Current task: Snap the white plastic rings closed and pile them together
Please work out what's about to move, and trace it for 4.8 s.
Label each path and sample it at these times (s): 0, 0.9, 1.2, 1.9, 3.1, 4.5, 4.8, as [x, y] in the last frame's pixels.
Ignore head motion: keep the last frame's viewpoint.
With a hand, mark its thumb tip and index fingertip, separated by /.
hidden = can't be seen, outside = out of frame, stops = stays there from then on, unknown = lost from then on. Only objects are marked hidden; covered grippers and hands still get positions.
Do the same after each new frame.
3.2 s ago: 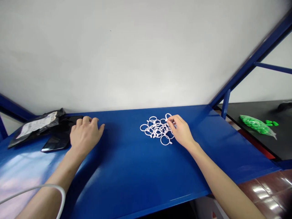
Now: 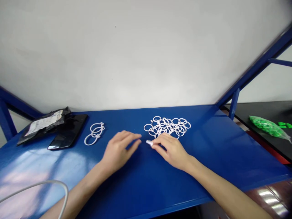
white plastic ring: [150, 143] [162, 130] hidden hidden hidden hidden hidden
white plastic ring: hidden hidden hidden [122, 135] [128, 134] [140, 142] [141, 143]
white plastic ring: hidden hidden hidden [124, 139] [124, 139] [115, 131] [115, 131]
white plastic ring: hidden hidden hidden [119, 130] [123, 134] [113, 129] [113, 129]
left hand: [138, 139]/[139, 137] [101, 123]/[100, 119] [100, 122]/[100, 115] [118, 124]/[119, 120] [125, 127]/[124, 126] [137, 145]/[141, 147] [139, 141]/[139, 142]
right hand: [153, 145]/[152, 146] [161, 130]/[159, 131] [153, 126]/[153, 126] [137, 147]/[135, 142] [129, 138]/[129, 135] [141, 134]/[136, 137] [143, 139]/[142, 137]

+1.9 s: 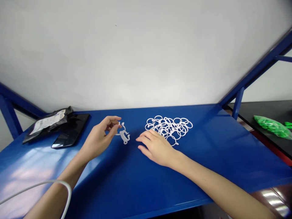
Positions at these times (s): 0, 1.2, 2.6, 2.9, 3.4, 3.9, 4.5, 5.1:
white plastic ring: [124, 134] [130, 133] [141, 141] [142, 143] [141, 143] [141, 147] [140, 144] [173, 116]
white plastic ring: [125, 138] [125, 139] [117, 130] stops
white plastic ring: [120, 130] [124, 134] [115, 128] stops
left hand: [119, 124]/[120, 120] [126, 127]/[126, 126] [138, 145]/[142, 147] [140, 141]/[140, 142] [140, 140]/[140, 143] [139, 146]/[140, 149] [136, 143]/[138, 140] [117, 132]/[115, 135]
right hand: [139, 146]/[136, 141] [130, 138]/[130, 135] [142, 134]/[137, 136] [145, 139]/[143, 137] [143, 142]/[142, 145] [143, 145]/[141, 150] [141, 145]/[141, 146] [173, 117]/[172, 119]

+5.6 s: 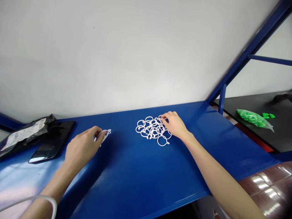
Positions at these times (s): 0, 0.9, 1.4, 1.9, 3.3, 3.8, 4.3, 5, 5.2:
white plastic ring: [105, 137] [129, 145] [134, 137] [134, 142] [135, 152] [134, 150] [133, 150] [134, 151] [134, 153]
white plastic ring: [104, 135] [123, 139] [120, 144] [113, 141] stops
left hand: [105, 132]/[101, 137] [121, 137]/[120, 143] [124, 137]/[123, 148] [116, 139]/[120, 131] [131, 146]/[130, 150] [131, 149]/[132, 148] [131, 152]/[133, 151] [132, 154]/[136, 152] [129, 157]/[138, 152]
right hand: [162, 119]/[161, 119] [130, 155]/[131, 146] [134, 142]/[137, 142] [137, 136]/[138, 140] [134, 146]/[133, 148] [134, 146]/[132, 149] [134, 149]/[133, 152] [134, 151]/[134, 155] [134, 154]/[135, 158]

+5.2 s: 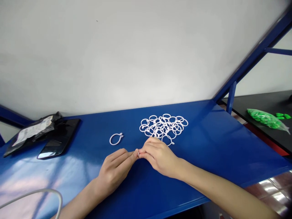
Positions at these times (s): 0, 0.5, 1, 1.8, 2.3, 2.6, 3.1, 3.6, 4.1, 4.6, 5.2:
white plastic ring: [138, 153] [149, 131] [162, 120] hidden hidden hidden hidden hidden hidden hidden hidden
white plastic ring: [116, 139] [116, 139] [116, 139] [114, 141] [131, 147] [134, 149] [136, 154] [138, 151] [156, 141] stops
left hand: [133, 156]/[142, 153] [125, 139]/[126, 132] [118, 136]/[119, 133] [114, 135]/[115, 136] [131, 143]/[129, 144] [134, 147]/[133, 149] [132, 153]/[133, 160] [135, 154]/[138, 151] [130, 145]/[132, 142] [130, 146]/[132, 142] [130, 148]/[133, 140]
right hand: [138, 154]/[139, 158] [148, 131]/[148, 133] [158, 121]/[156, 121] [160, 119]/[155, 117] [140, 145]/[138, 140] [138, 146]/[137, 147] [138, 153]/[138, 156] [139, 151]/[139, 151] [159, 143]/[159, 146] [152, 139]/[153, 142] [137, 165]/[137, 161]

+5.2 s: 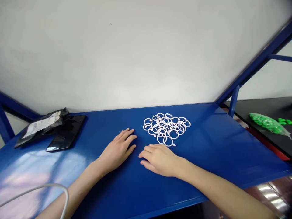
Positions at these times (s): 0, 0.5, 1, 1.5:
right hand: [141, 162]/[141, 157] [157, 130]/[160, 114] [152, 134]/[155, 118] [156, 130]/[161, 117]

